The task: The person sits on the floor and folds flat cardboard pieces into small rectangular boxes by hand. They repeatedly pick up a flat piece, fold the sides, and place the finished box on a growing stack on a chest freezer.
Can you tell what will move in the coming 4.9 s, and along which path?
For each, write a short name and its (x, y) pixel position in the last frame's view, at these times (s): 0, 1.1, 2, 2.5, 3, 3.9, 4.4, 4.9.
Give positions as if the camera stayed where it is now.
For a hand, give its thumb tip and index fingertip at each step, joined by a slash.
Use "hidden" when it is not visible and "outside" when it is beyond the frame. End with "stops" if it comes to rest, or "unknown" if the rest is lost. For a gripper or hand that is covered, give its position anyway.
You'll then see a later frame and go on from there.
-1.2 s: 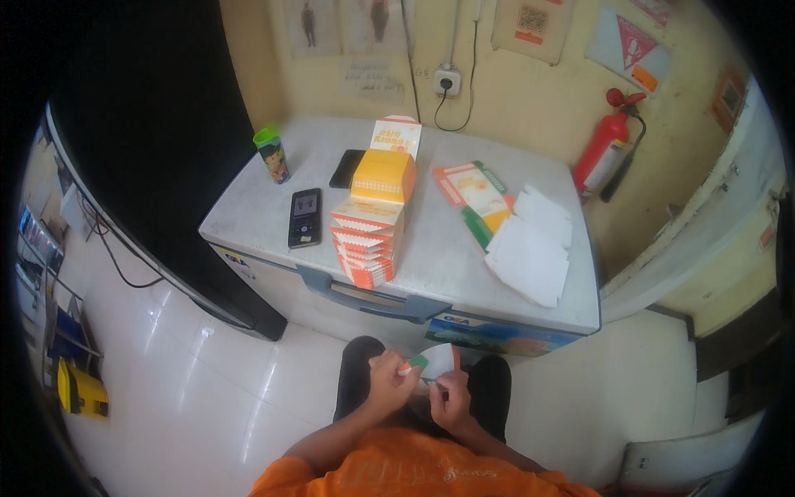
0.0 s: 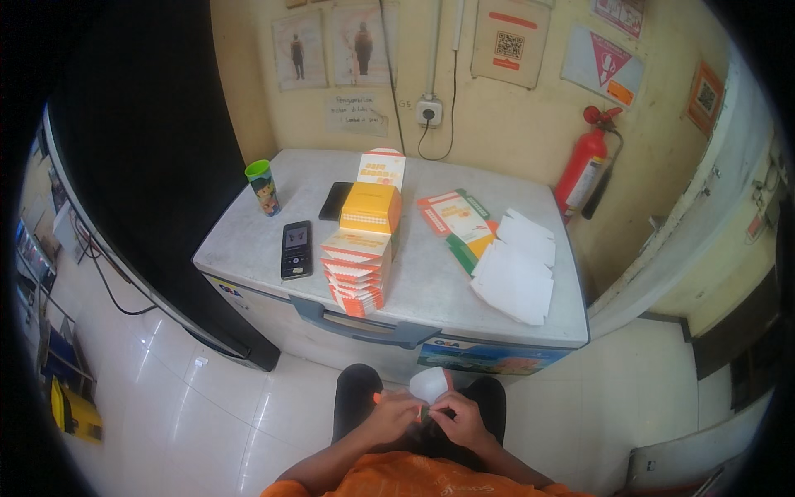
orange, green and white cardboard box blank: (424, 395) (430, 401) (432, 395) (426, 429) (430, 418) (415, 398) (403, 406) (395, 409)
left hand: (415, 410)/(425, 407) (415, 410)/(427, 404) (419, 412)/(430, 406) (423, 433)/(433, 428) (414, 411)/(418, 395) (435, 422)/(428, 410) (434, 423)/(434, 416) (412, 397)/(414, 396)
right hand: (432, 413)/(435, 409) (435, 411)/(435, 406) (437, 411)/(436, 407) (429, 437)/(430, 431) (454, 424)/(448, 416) (442, 407)/(453, 409) (426, 418)/(430, 403) (414, 413)/(420, 395)

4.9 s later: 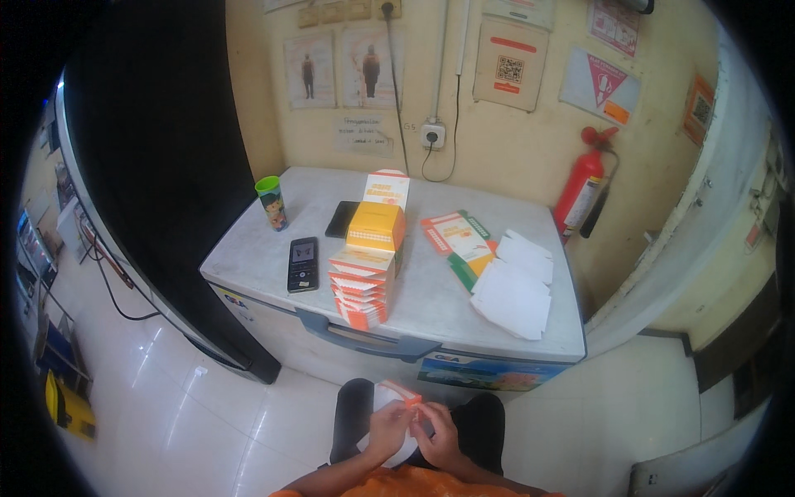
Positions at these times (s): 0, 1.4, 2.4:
right hand: (414, 424)/(420, 407) (434, 412)/(433, 402) (424, 421)/(430, 418)

